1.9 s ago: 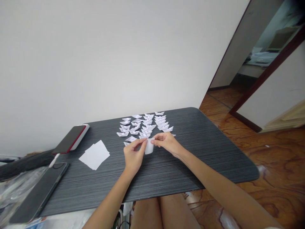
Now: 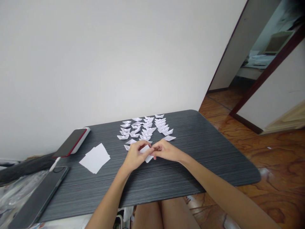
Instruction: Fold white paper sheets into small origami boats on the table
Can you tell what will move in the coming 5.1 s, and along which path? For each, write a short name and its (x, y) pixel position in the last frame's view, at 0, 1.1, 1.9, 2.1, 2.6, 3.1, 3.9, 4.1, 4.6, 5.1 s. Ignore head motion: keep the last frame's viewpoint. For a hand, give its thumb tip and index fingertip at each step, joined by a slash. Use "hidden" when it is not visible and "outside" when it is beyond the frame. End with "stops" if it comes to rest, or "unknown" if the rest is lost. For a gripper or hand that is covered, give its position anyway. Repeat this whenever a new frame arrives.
white origami paper: (148, 153) (153, 146) (149, 147) (151, 144) (152, 141) (153, 141) (153, 143) (153, 143) (151, 143) (150, 143)
left hand: (151, 148)/(151, 149) (146, 147)/(149, 138) (143, 147)/(146, 144) (146, 147)/(147, 144) (148, 147)/(148, 145) (149, 145)/(150, 143) (151, 146)/(152, 150) (150, 145)/(150, 149) (148, 145)/(148, 150) (146, 144)/(145, 148)
right hand: (150, 154)/(153, 158) (153, 141)/(156, 148) (150, 153)/(148, 145) (152, 145)/(151, 145) (151, 143)/(153, 143) (153, 141)/(156, 141) (152, 143)/(155, 130) (153, 143)/(155, 129) (152, 146)/(150, 131) (156, 144)/(148, 131)

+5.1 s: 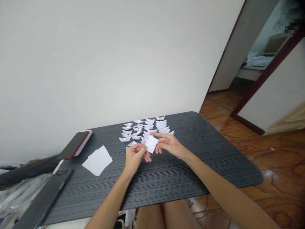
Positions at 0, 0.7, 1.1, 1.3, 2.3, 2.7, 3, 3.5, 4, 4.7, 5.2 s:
white origami paper: (152, 144) (154, 148) (154, 149) (155, 150) (155, 152) (155, 150) stops
left hand: (148, 146)/(147, 150) (149, 148)/(150, 145) (146, 145)/(150, 147) (147, 146)/(149, 147) (150, 148)/(151, 150) (149, 150)/(151, 150) (150, 151)/(152, 151) (148, 147)/(153, 144) (149, 147)/(151, 143) (150, 147)/(150, 145) (151, 148)/(150, 147)
right hand: (157, 146)/(150, 133) (153, 146)/(148, 143) (154, 146)/(149, 146) (154, 147)/(150, 148) (156, 150)/(152, 154) (153, 148)/(152, 150) (154, 148)/(153, 153) (155, 145)/(156, 151) (151, 145)/(152, 144) (152, 146)/(154, 146) (152, 146)/(154, 146)

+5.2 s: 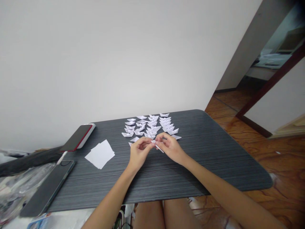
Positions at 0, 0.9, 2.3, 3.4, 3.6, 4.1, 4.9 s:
white origami paper: (158, 146) (166, 173) (164, 173) (164, 174) (165, 173) (165, 158) (157, 135)
left hand: (155, 145)/(154, 143) (165, 182)/(166, 171) (160, 179)/(166, 178) (165, 178)/(168, 173) (163, 177)/(168, 173) (162, 164)/(166, 162) (154, 137)/(153, 136)
right hand: (156, 142)/(159, 143) (167, 179)/(162, 174) (170, 175)/(168, 179) (173, 175)/(166, 175) (173, 174)/(167, 174) (171, 163)/(167, 159) (160, 136)/(164, 135)

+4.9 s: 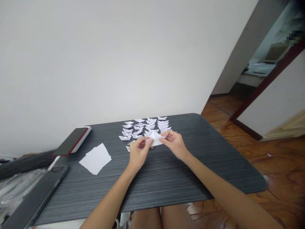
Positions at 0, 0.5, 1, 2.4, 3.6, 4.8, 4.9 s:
white origami paper: (155, 139) (154, 143) (157, 148) (161, 170) (163, 173) (159, 143) (159, 143)
left hand: (153, 141)/(152, 140) (158, 144)/(155, 135) (156, 148)/(156, 139) (153, 171)/(157, 172) (156, 180)/(157, 178) (155, 143)/(155, 141) (155, 143)/(155, 142)
right hand: (159, 139)/(163, 139) (158, 142)/(163, 141) (158, 147)/(157, 146) (168, 170)/(163, 166) (171, 178)/(168, 173) (162, 143)/(158, 144) (163, 143)/(159, 145)

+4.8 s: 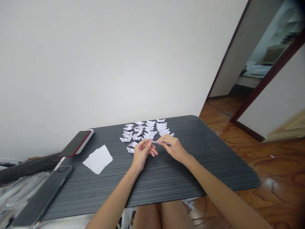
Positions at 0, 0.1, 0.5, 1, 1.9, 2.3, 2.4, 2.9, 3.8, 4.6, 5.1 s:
white origami paper: (157, 142) (157, 143) (156, 145) (157, 142) (158, 144) (158, 141) (157, 140) (155, 138) (157, 143) (157, 150) (158, 148)
left hand: (153, 143)/(153, 141) (153, 143)/(153, 142) (154, 144)/(153, 144) (152, 145)/(151, 144) (153, 145)/(153, 144) (153, 145)/(153, 142) (152, 144)/(153, 141) (150, 142)/(149, 141) (154, 147)/(154, 141) (159, 155)/(158, 145) (160, 150)/(159, 143)
right hand: (160, 143)/(156, 144) (160, 143)/(156, 145) (160, 145)/(155, 146) (165, 137)/(162, 135) (165, 141)/(163, 140) (165, 140)/(163, 138) (163, 139)/(162, 138) (161, 138)/(163, 137) (162, 143)/(161, 142) (161, 148)/(160, 144) (159, 149)/(156, 143)

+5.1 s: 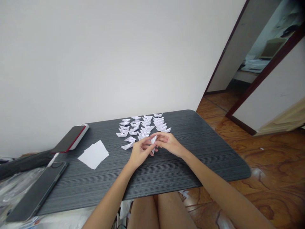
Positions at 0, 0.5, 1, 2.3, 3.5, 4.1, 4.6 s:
left hand: (156, 145)/(155, 138) (153, 141)/(154, 137) (153, 141)/(154, 139) (152, 141)/(153, 143) (149, 146)/(150, 139) (152, 146)/(154, 140) (149, 143)/(150, 140)
right hand: (155, 143)/(152, 137) (157, 140)/(153, 134) (158, 145)/(151, 144) (155, 144)/(157, 139) (155, 145)/(156, 142) (156, 144)/(154, 140) (156, 144)/(158, 142)

